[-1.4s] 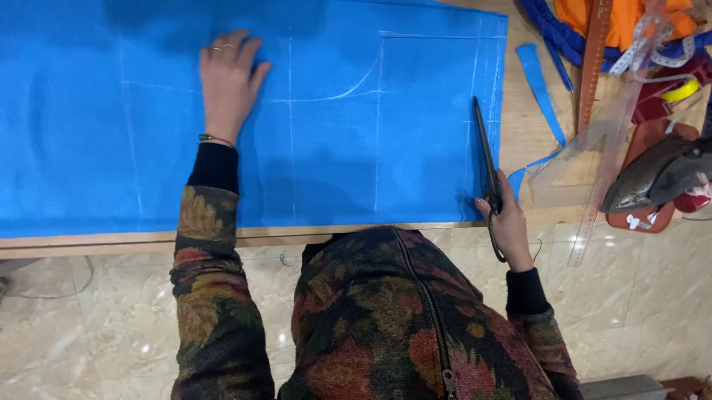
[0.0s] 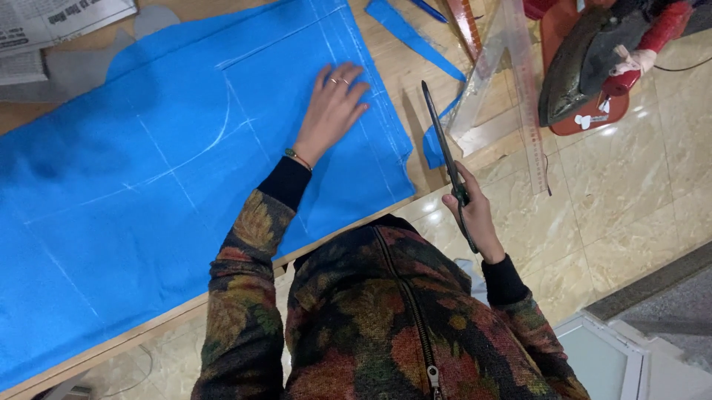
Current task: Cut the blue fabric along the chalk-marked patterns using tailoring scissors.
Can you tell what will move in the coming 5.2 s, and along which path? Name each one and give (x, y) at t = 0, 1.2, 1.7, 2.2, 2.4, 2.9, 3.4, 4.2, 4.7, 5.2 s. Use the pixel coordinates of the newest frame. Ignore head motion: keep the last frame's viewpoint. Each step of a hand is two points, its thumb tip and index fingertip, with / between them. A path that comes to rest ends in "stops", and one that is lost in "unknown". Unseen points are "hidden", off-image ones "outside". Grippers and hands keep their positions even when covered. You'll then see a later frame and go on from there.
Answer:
large black tailoring scissors: (454, 178) (454, 184) (425, 161) (391, 128) (393, 122) (396, 103) (397, 119) (423, 164) (388, 120) (331, 143)
left hand: (367, 104)/(366, 87) (398, 175)/(395, 167) (367, 135)/(356, 104) (329, 134)/(285, 115) (316, 156)/(268, 144) (357, 149)/(333, 129) (370, 147)/(355, 131) (373, 167)/(369, 146) (350, 179)/(328, 150) (291, 198)/(247, 189)
right hand: (444, 195)/(455, 163) (438, 199)/(453, 168) (413, 179)/(413, 140) (388, 150)/(376, 113) (393, 142)/(378, 107) (406, 120)/(393, 93) (402, 135)/(392, 107) (428, 182)/(423, 154) (398, 119)/(381, 112) (343, 145)/(328, 134)

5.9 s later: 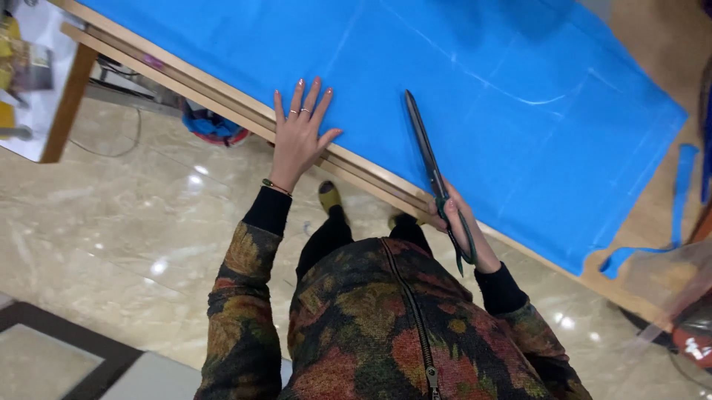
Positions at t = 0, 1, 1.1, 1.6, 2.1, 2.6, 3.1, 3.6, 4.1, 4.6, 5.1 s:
large black tailoring scissors: (437, 183) (441, 126) (487, 125) (662, 115) (668, 98) (674, 86) (694, 160) (617, 263) (588, 234) (568, 219) (565, 220)
chalk-marked blue fabric: (412, 89) (412, 89) (412, 89) (557, 90) (596, 88) (671, 73) outside stops
left hand: (346, 129)/(332, 88) (357, 72)/(352, 24) (426, 84)/(431, 32) (647, 49)/outside (541, 27)/outside (494, 64)/(463, 32) (522, 200)/(543, 167) (524, 197)/(550, 180) (534, 188)/(553, 168) (534, 190)/(548, 168) (534, 193)/(548, 171)
right hand: (448, 199)/(434, 169) (447, 136)/(445, 112) (496, 139)/(487, 115) (648, 130)/(667, 102) (662, 113)/(666, 86) (669, 100)/(671, 74) (701, 179)/(668, 181) (648, 289)/(614, 260) (600, 247)/(572, 219) (579, 237)/(554, 216) (575, 235)/(549, 220)

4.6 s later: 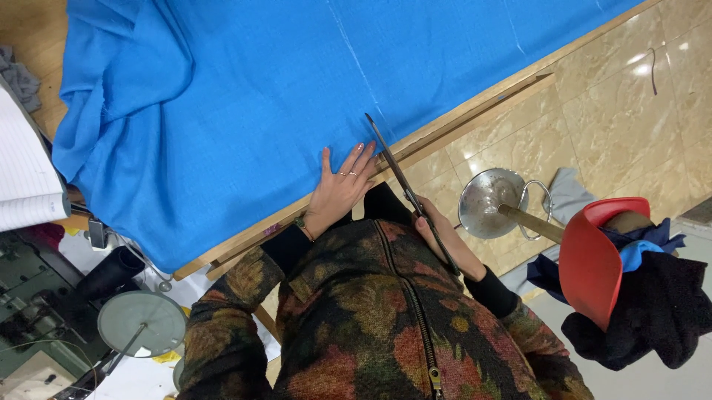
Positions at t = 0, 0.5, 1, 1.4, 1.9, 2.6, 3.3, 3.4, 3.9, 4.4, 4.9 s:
large black tailoring scissors: (413, 197) (413, 197) (406, 184) (404, 182) (399, 170) (392, 146) (384, 121) (385, 123) (379, 103) (380, 105) (445, 120)
chalk-marked blue fabric: (323, 72) (323, 72) (323, 72) (323, 72) (323, 72) (323, 72) (323, 72) (323, 72) (323, 72) (323, 72) (336, 87)
left hand: (376, 178)/(378, 155) (378, 181)/(379, 157) (380, 187)/(383, 163) (383, 192)/(386, 168) (386, 193)/(387, 169) (390, 194)/(392, 171) (391, 196)/(393, 174) (392, 196)/(394, 174) (393, 195)/(395, 173) (393, 195)/(395, 173) (372, 184)/(357, 154)
right hand: (419, 214)/(407, 195) (420, 211)/(405, 199) (408, 196)/(397, 186) (408, 195)/(396, 193) (403, 181)/(392, 185) (396, 156)/(389, 173) (383, 133)/(386, 131) (383, 132)/(387, 129) (365, 110)/(380, 105) (378, 111)/(376, 113) (467, 131)/(427, 134)

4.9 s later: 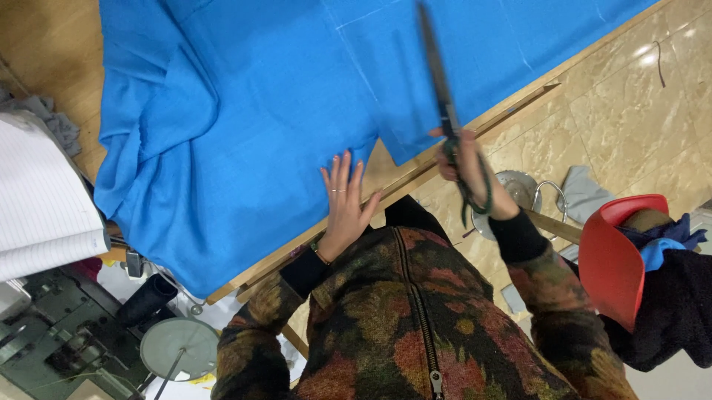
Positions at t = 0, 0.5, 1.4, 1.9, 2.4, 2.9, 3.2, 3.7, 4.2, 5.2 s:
large black tailoring scissors: (449, 120) (451, 178) (419, 160) (497, 213) (570, 103) (569, 62) (555, 44) (543, 44) (538, 45) (517, 49)
chalk-marked blue fabric: (339, 94) (318, 113) stops
left hand: (380, 188)/(363, 160) (374, 208)/(370, 184) (370, 197)/(368, 171) (426, 216)/(435, 193) (469, 135)/(460, 108) (469, 114)/(460, 92) (482, 129)/(469, 103) (481, 131)/(471, 107) (480, 134)/(470, 109) (479, 140)/(469, 112)
right hand: (472, 129)/(432, 134) (473, 186)/(437, 181) (434, 169)/(408, 165) (512, 221)/(484, 216) (587, 89)/(565, 126) (588, 61)/(576, 86) (576, 50)/(535, 43) (549, 55)/(520, 42) (546, 53)/(520, 44) (517, 59)/(514, 64)

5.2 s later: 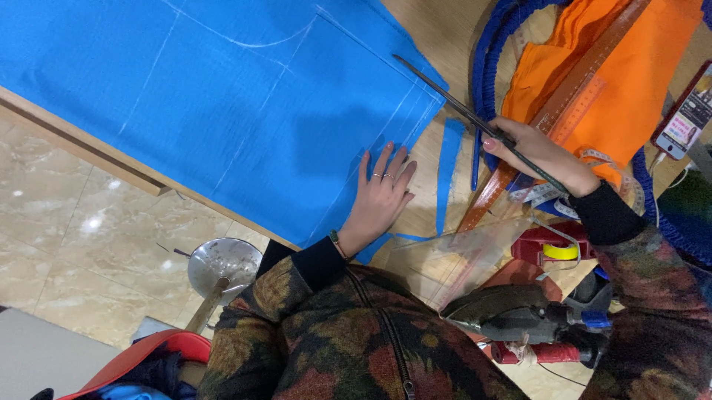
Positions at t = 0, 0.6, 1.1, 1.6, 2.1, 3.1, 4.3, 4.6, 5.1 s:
large black tailoring scissors: (487, 129) (462, 111) (463, 111) (441, 93) (434, 87) (421, 78) (477, 104) (509, 184) (476, 274)
left hand: (411, 196)/(413, 164) (410, 194)/(409, 162) (409, 194)/(409, 162) (408, 193)/(408, 162) (408, 193)/(408, 163) (408, 193)/(409, 163) (400, 202)/(402, 173) (398, 205)/(400, 178) (369, 213)/(365, 205)
right hand: (481, 141)/(478, 142) (455, 123)/(458, 124) (455, 122)/(461, 124) (438, 110)/(444, 110) (429, 101)/(441, 109) (413, 91)/(431, 97) (487, 126)/(469, 127) (529, 194)/(490, 197) (496, 280)/(452, 269)

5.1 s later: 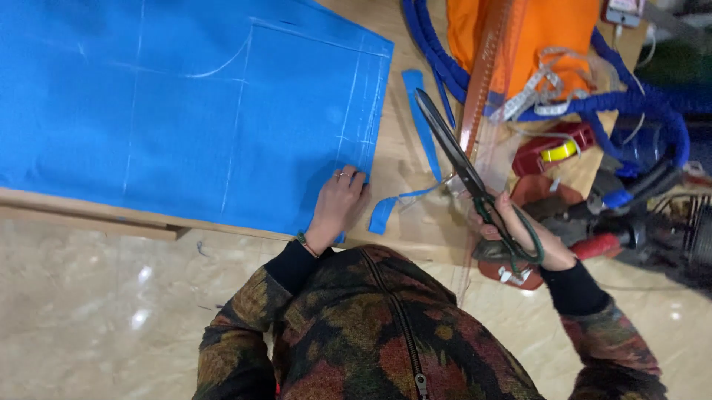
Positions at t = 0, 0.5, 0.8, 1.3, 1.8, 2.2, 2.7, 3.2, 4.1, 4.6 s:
large black tailoring scissors: (478, 192) (411, 233) (391, 239) (386, 231) (379, 212) (368, 167) (367, 158) (368, 156) (371, 141) (374, 137)
chalk-marked blue fabric: (189, 111) (171, 101) (172, 96) (170, 91) (163, 85) (156, 80) (154, 77) (151, 74) stops
left hand: (367, 187)/(361, 180) (364, 179)/(357, 170) (356, 167)/(355, 167) (370, 172)/(360, 158) (347, 162)/(348, 160) (349, 157)/(348, 156) stops
right hand: (497, 188)/(457, 200) (427, 251)/(397, 230) (395, 257)/(374, 239) (388, 251)/(375, 229) (387, 224)/(360, 224) (362, 153)/(363, 161) (367, 164)/(351, 172) (367, 164)/(356, 171) (368, 146)/(355, 158) (372, 142)/(358, 154)

